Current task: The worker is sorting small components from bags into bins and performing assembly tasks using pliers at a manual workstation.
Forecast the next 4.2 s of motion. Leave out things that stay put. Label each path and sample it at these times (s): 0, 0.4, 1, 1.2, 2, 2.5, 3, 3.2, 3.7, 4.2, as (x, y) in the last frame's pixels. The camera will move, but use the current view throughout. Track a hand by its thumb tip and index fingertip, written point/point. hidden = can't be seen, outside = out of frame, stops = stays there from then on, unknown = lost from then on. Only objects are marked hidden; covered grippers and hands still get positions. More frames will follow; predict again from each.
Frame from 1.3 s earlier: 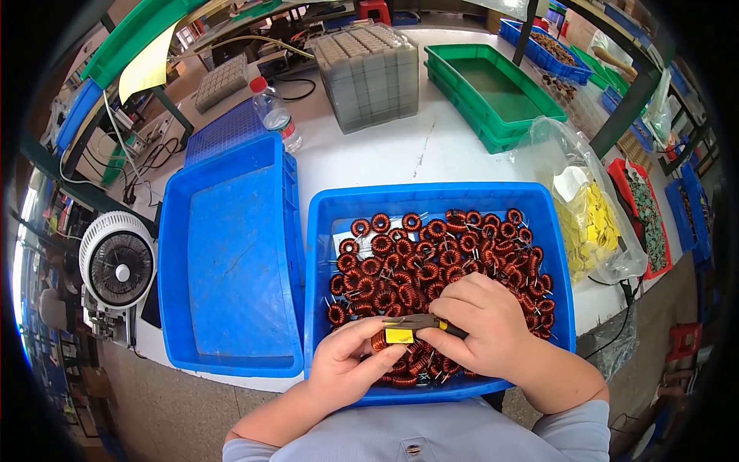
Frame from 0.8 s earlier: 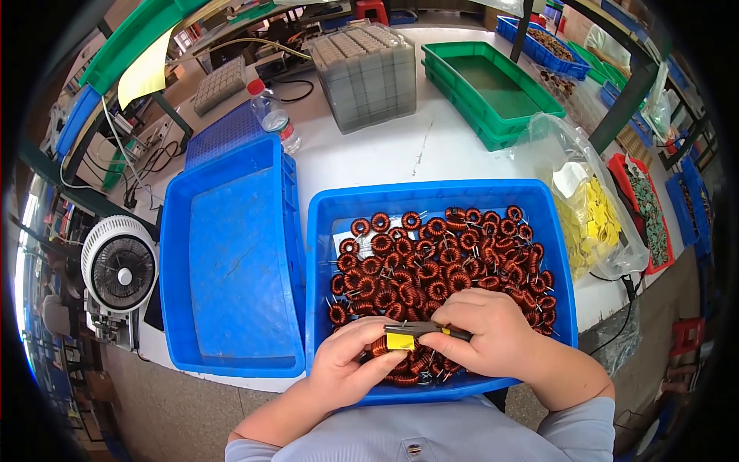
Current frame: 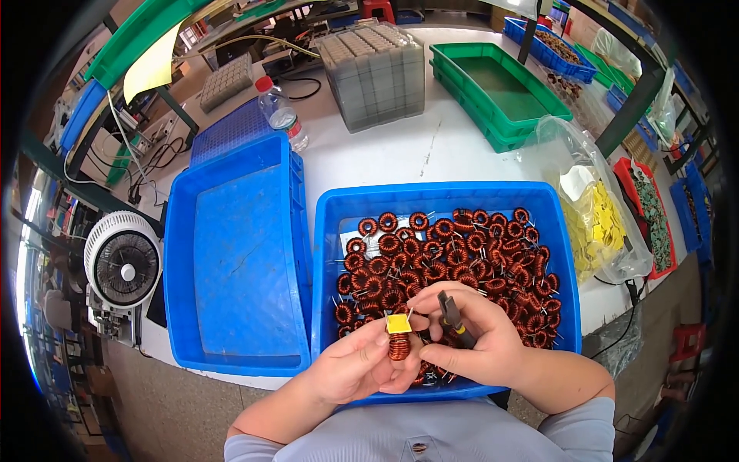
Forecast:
copper coil inductor with yellow base: (398, 335) (403, 335) (415, 350) (418, 352) (278, 332) (314, 354) (309, 356) stops
black and yellow pliers: (453, 316) (449, 311) (448, 358) (451, 359) (492, 305) (502, 287) (497, 281) (490, 274) (455, 278) (454, 268)
left hand: (388, 331)/(432, 319) (399, 336)/(438, 321) (409, 352)/(426, 315) (410, 353)/(427, 315) (284, 329)/(291, 324) (315, 351)/(323, 346) (301, 343)/(310, 336) (294, 320)/(296, 314) (236, 289)/(239, 283) (171, 321)/(164, 323)
right hand: (431, 352)/(426, 313) (427, 358)/(419, 317) (424, 373)/(421, 337) (427, 372)/(424, 339) (472, 322)/(468, 286) (488, 304)/(482, 273) (489, 299)/(479, 272) (486, 296)/(475, 271) (475, 305)/(466, 271) (475, 287)/(469, 254)

